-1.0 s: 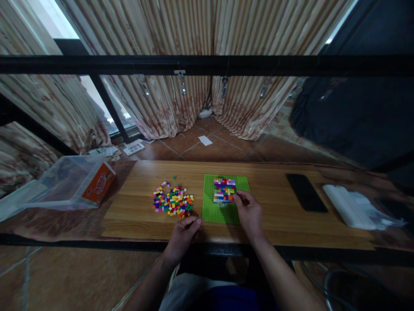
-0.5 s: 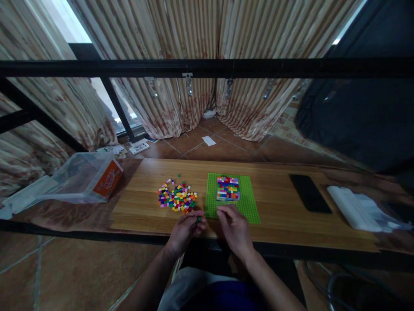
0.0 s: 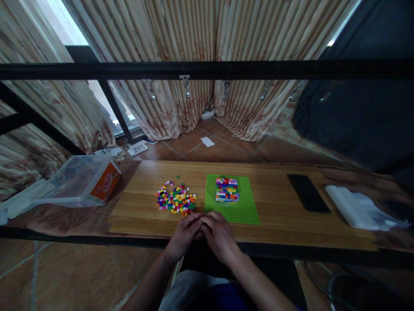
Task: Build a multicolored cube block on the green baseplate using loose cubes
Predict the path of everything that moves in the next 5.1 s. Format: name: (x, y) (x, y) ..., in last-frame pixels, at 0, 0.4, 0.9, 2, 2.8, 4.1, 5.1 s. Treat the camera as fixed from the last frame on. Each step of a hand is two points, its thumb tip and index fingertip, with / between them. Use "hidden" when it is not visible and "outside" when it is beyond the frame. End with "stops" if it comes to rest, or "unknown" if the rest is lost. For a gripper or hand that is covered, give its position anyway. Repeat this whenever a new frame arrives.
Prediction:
green baseplate with multicolored block: (231, 199) (231, 199) (231, 199) (231, 199) (231, 199) (229, 199) (239, 208)
small dark green cube: (212, 218) (222, 215) (242, 205) (239, 199) (237, 197) hidden hidden
left hand: (205, 222)/(206, 218) (205, 221)/(205, 218) (204, 220)/(204, 218) (204, 221)/(205, 218) (204, 221)/(205, 218) (222, 227)/(222, 212) (221, 207)/(220, 212)
right hand: (204, 226)/(198, 225) (222, 217)/(218, 214) (244, 206)/(242, 203) (241, 202)/(238, 200) (238, 197)/(239, 196) (246, 207)/(243, 208) (249, 239)/(243, 238)

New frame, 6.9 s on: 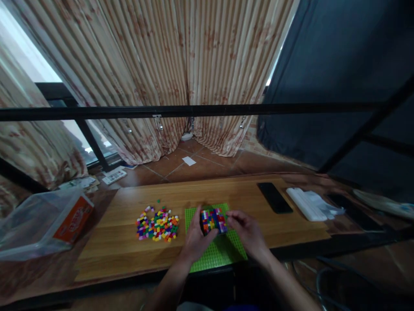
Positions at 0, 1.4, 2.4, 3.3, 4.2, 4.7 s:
small orange cube: hidden hidden hidden hidden (172, 220) (217, 205)
left hand: (214, 230)/(199, 207) (217, 237)/(192, 207) (169, 250)/(162, 237) (174, 243)/(166, 230) (171, 240)/(165, 230) (171, 239)/(165, 231)
right hand: (226, 217)/(224, 216) (202, 211)/(196, 213) (181, 225)/(175, 229) (176, 228)/(173, 227) (172, 221)/(169, 225) (219, 205)/(218, 204)

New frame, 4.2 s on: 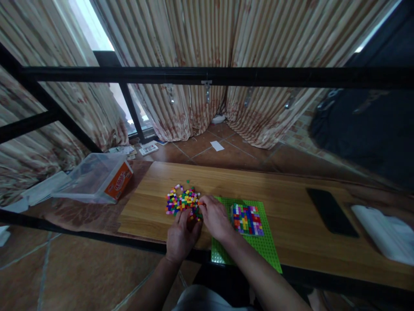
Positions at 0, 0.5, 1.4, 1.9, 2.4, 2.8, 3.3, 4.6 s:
small orange cube: (201, 203) (257, 202) (238, 204) (237, 203) (237, 204) (238, 204) (235, 204) hidden
right hand: (201, 204)/(197, 207) (261, 203)/(257, 201) (241, 205)/(236, 204) (240, 204)/(235, 205) (239, 206)/(235, 204) (243, 202)/(237, 198) (235, 203)/(230, 206) (206, 220)/(204, 220)

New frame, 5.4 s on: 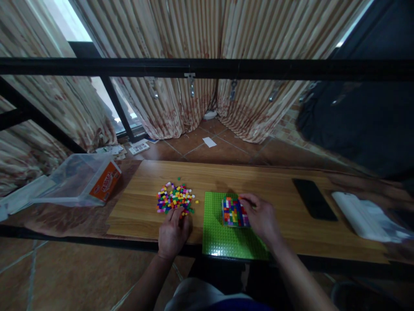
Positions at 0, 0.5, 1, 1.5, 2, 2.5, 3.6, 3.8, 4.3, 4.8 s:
small orange cube: (239, 198) (230, 198) (230, 199) (229, 199) hidden hidden hidden hidden hidden hidden
small green cube: (193, 211) (193, 211) (193, 211) (193, 211) (193, 211) (194, 210) (233, 199) stops
right hand: (242, 199)/(238, 198) (233, 199)/(229, 199) (232, 199)/(228, 200) (234, 198)/(231, 193) (197, 216)/(191, 215) (195, 212)/(191, 214) (236, 200)/(230, 200) (237, 201)/(230, 198) (236, 193)/(232, 197) (234, 196)/(230, 202)

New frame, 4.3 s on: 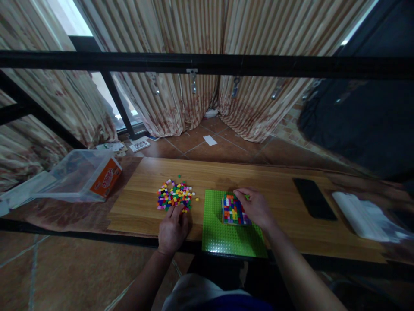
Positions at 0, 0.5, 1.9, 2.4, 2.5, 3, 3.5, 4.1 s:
small yellow cube: (197, 199) (197, 199) (199, 202) (241, 196) (239, 196) (237, 196) (237, 197) hidden
right hand: (237, 192)/(233, 195) (235, 194)/(231, 200) (200, 205)/(195, 208) (242, 196)/(241, 195) (240, 196)/(238, 196) (237, 197)/(235, 197) (237, 198)/(235, 197) (211, 195)/(205, 194)

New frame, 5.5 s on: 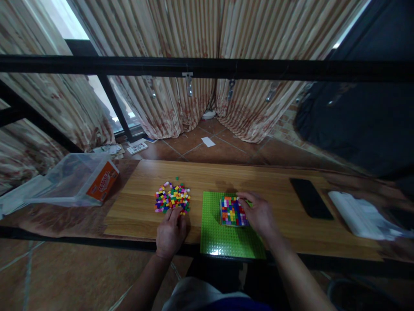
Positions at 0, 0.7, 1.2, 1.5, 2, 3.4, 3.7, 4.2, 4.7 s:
small toy cube: hidden hidden hidden hidden (188, 209) (240, 198) stops
right hand: (240, 198)/(234, 196) (238, 199)/(230, 191) (244, 199)/(242, 191) (207, 215)/(199, 213) (190, 211)/(187, 214) (240, 200)/(239, 197) (238, 199)/(238, 197) (238, 200)/(238, 197) (241, 202)/(241, 196)

